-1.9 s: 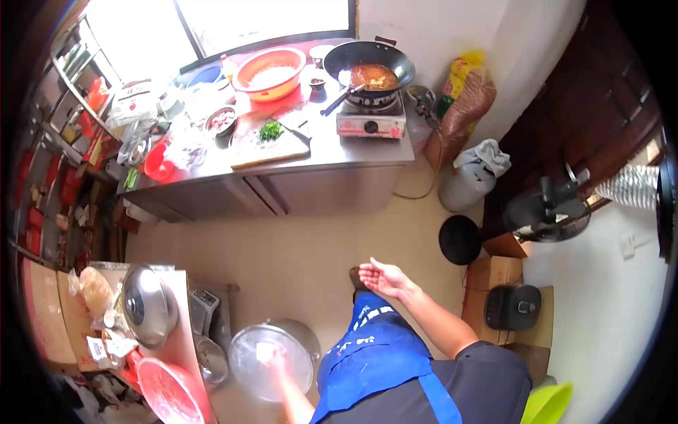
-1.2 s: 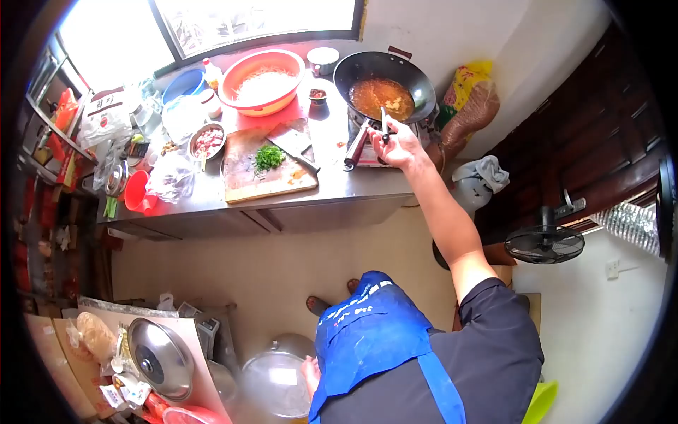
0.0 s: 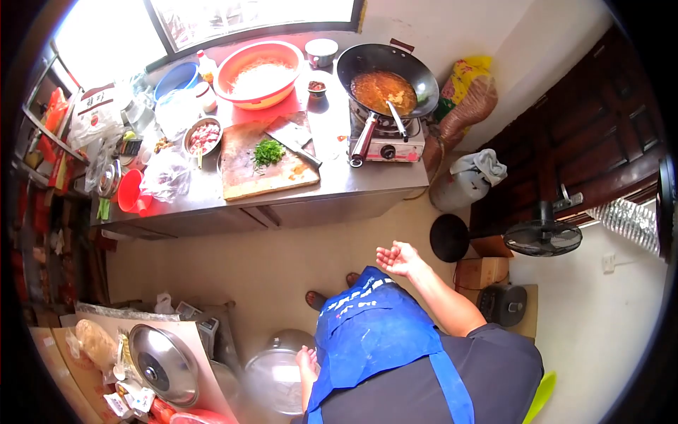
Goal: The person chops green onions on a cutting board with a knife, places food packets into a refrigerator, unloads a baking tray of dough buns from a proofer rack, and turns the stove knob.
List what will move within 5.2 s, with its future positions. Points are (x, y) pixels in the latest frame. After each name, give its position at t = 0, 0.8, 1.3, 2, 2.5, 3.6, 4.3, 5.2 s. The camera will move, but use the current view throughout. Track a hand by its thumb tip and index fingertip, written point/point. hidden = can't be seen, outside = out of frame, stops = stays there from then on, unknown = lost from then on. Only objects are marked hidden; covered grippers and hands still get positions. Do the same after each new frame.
left hand: (304, 345)/(308, 347) (296, 352)/(300, 352) (305, 349)/(308, 349) (328, 352)/(332, 353) (317, 350)/(323, 352) (316, 352)/(320, 352) (318, 352)/(319, 354) (417, 394)/(420, 392)
right hand: (396, 241)/(395, 250) (370, 258)/(375, 268) (375, 245)/(381, 253) (381, 230)/(388, 237) (363, 238)/(370, 247) (364, 246)/(371, 254) (381, 243)/(387, 251) (400, 343)/(388, 341)

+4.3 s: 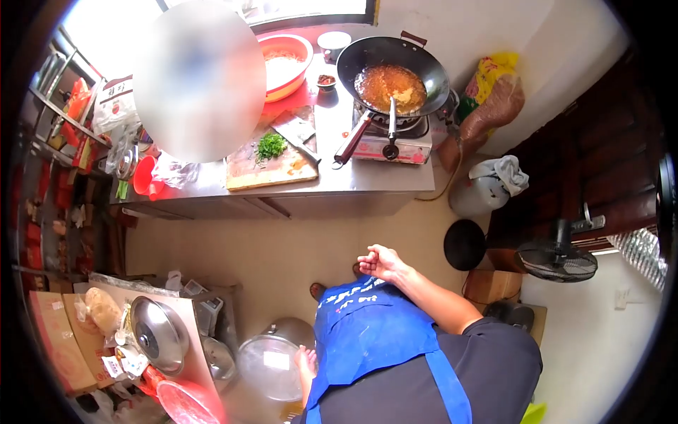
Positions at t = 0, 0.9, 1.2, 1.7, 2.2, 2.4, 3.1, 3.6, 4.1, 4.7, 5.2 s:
left hand: (302, 345)/(304, 347) (398, 403)/(401, 401) (414, 421)/(417, 415) outside outside outside outside outside outside outside unknown
right hand: (371, 247)/(374, 257) (381, 351)/(372, 346) (352, 343)/(349, 335) outside outside outside outside outside outside outside outside

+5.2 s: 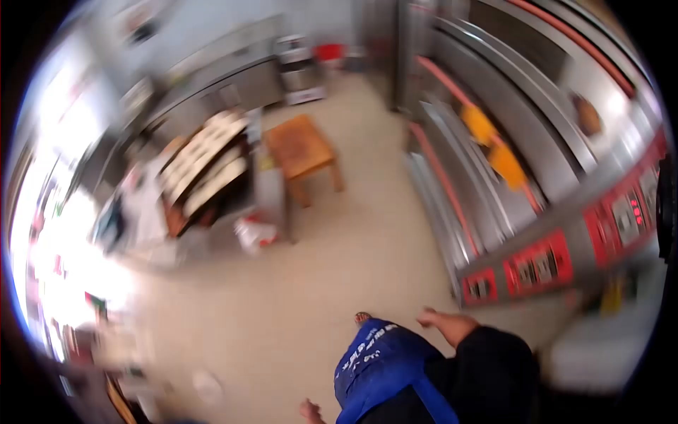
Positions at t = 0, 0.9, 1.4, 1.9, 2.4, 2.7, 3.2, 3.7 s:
left hand: (314, 401)/(306, 398) (274, 305)/(273, 307) (331, 322)/(329, 318) (413, 342)/(408, 338) (517, 309)/(511, 312) (559, 281)/(554, 285) (588, 254)/(585, 256) (606, 198)/(604, 199)
right hand: (417, 322)/(420, 324) (357, 415)/(352, 416) (406, 421)/(403, 421) (499, 373)/(497, 372) (547, 376)/(545, 376) (581, 341)/(580, 341) (620, 263)/(619, 264) (617, 262)/(617, 263)

